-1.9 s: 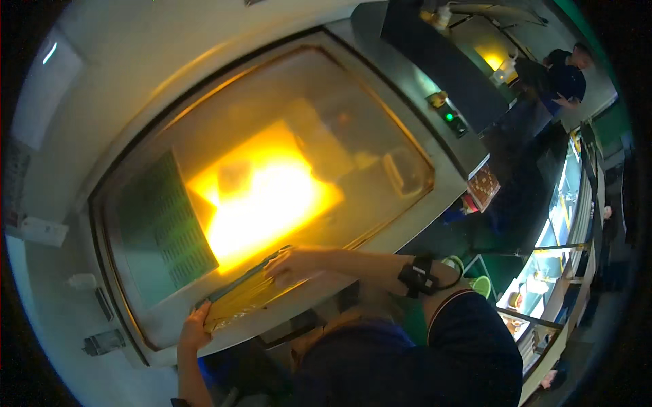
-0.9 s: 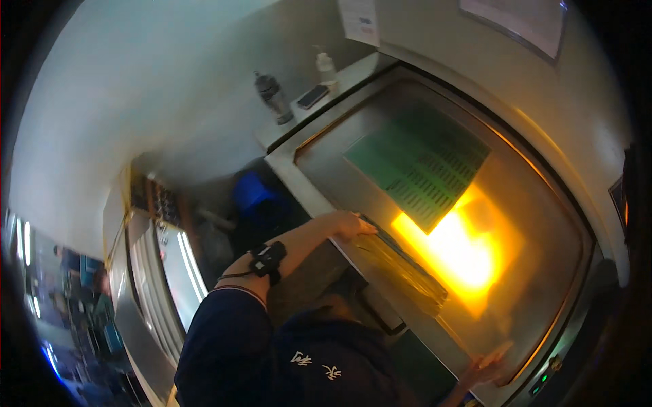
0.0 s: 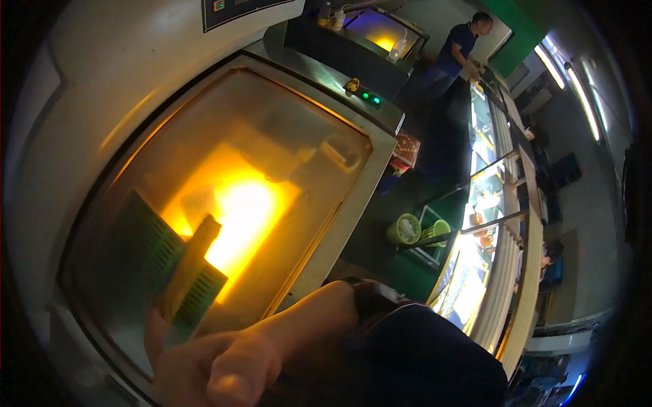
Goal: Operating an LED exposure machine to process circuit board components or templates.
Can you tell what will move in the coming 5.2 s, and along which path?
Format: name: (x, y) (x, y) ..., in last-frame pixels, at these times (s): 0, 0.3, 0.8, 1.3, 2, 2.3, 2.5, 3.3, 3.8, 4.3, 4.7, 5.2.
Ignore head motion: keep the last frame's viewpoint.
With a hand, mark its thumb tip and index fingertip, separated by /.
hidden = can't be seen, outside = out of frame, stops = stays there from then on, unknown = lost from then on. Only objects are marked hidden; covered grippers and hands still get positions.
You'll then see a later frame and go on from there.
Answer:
yellow squeegee with blue edge: (191, 267) (275, 335) (263, 346) (213, 301) (254, 290) hidden hidden hidden hidden hidden hidden hidden
pale patterned circuit board: hidden hidden hidden hidden (395, 207) (395, 207) (395, 207) (235, 227) (217, 227) (300, 242) (433, 271) (492, 274)
framed transparent lid with black handle: hidden hidden hidden hidden (213, 211) (213, 211) (251, 217) (259, 143) (195, 170) (254, 124) stops
right hand: (218, 372)/outside outside outside (134, 322)/outside (410, 315)/(459, 377) (479, 256)/(497, 306) (403, 271)/(404, 290) (263, 199)/(271, 194) (263, 222)/(271, 214) (349, 256)/(351, 254) (418, 320)/(411, 319) (465, 285)/(459, 279)

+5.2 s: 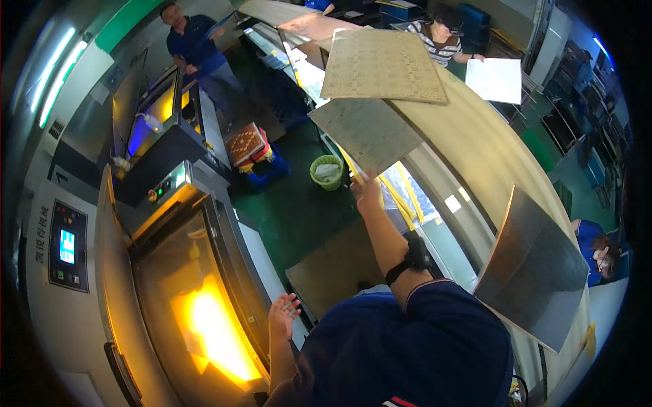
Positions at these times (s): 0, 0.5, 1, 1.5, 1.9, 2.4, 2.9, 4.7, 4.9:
pale patterned circuit board: (382, 66) (379, 66) (259, 153) (208, 323) (200, 328) (187, 333) stops
framed transparent lid with black handle: (117, 295) (117, 295) (117, 295) (117, 295) (141, 363) (191, 366) (208, 345) (219, 336) (219, 336)
left hand: (280, 300)/(284, 296) (276, 321)/(280, 318) (257, 344)/(263, 340) (191, 391)/(191, 382) outside/(128, 394) (237, 401)/(233, 382) (303, 357)/(295, 348) unknown
right hand: (364, 170)/(358, 171) (398, 102)/(394, 87) (339, 172)/(325, 164) (234, 300)/(224, 304) (222, 318)/(210, 317) (253, 295)/(254, 297) (255, 254)/(255, 257) (297, 313)/(293, 312) (296, 306)/(292, 306)

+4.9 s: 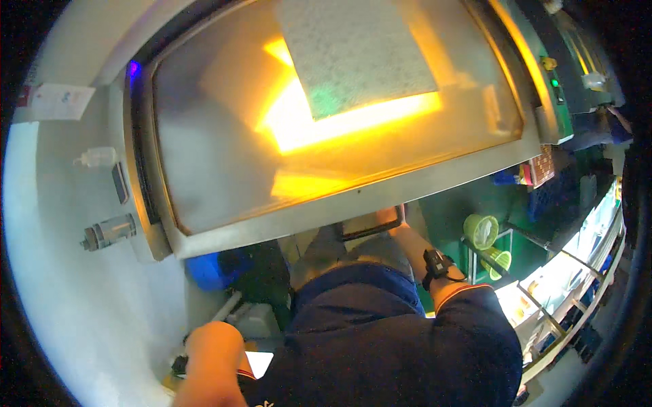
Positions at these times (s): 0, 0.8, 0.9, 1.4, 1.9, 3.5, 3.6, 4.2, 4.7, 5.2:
yellow squeegee with blue edge: hidden (434, 237) (473, 241) (370, 89) (309, 3) outside outside (374, 94) outside (422, 132)
right hand: (379, 208)/(379, 202) (478, 223)/(465, 216) (489, 214)/(475, 206) (423, 87)/(403, 74) outside outside outside (420, 112)/(398, 93) outside (457, 134)/(438, 112)

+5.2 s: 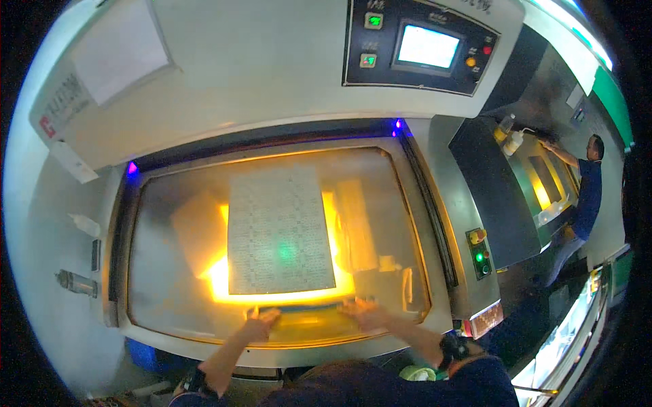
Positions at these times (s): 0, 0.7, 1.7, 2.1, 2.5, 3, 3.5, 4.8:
yellow squeegee with blue edge: (309, 321) (298, 363) (239, 389) hidden hidden hidden (271, 320) (271, 320)
left hand: (264, 327)/(277, 306) (262, 391)/(259, 369) (243, 403)/(237, 385) (262, 350)/(263, 346) (252, 361)/(247, 350) (213, 358)/(209, 350) (254, 394)/(253, 390) (155, 345)/(162, 338)
right hand: (355, 318)/(338, 301) (456, 276)/(480, 258) (419, 285)/(429, 266) (336, 387)/(332, 367) (342, 371)/(348, 356) (335, 327)/(341, 311) (323, 263)/(333, 249) (244, 328)/(259, 325)

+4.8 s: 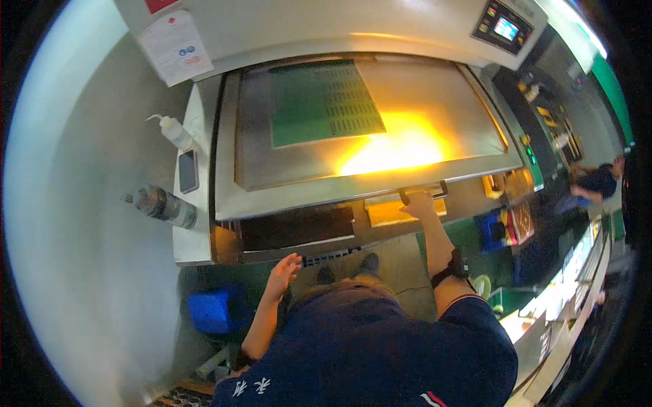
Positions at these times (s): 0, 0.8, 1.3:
green circuit board: (321, 104) (321, 104) (345, 156)
framed transparent lid with black handle: (362, 122) (391, 127) (346, 95)
left hand: (294, 264)/(294, 256) (303, 223)/(297, 155) (318, 220)/(304, 189)
right hand: (399, 211)/(409, 206) (373, 226)/(368, 209) (395, 161)/(412, 157)

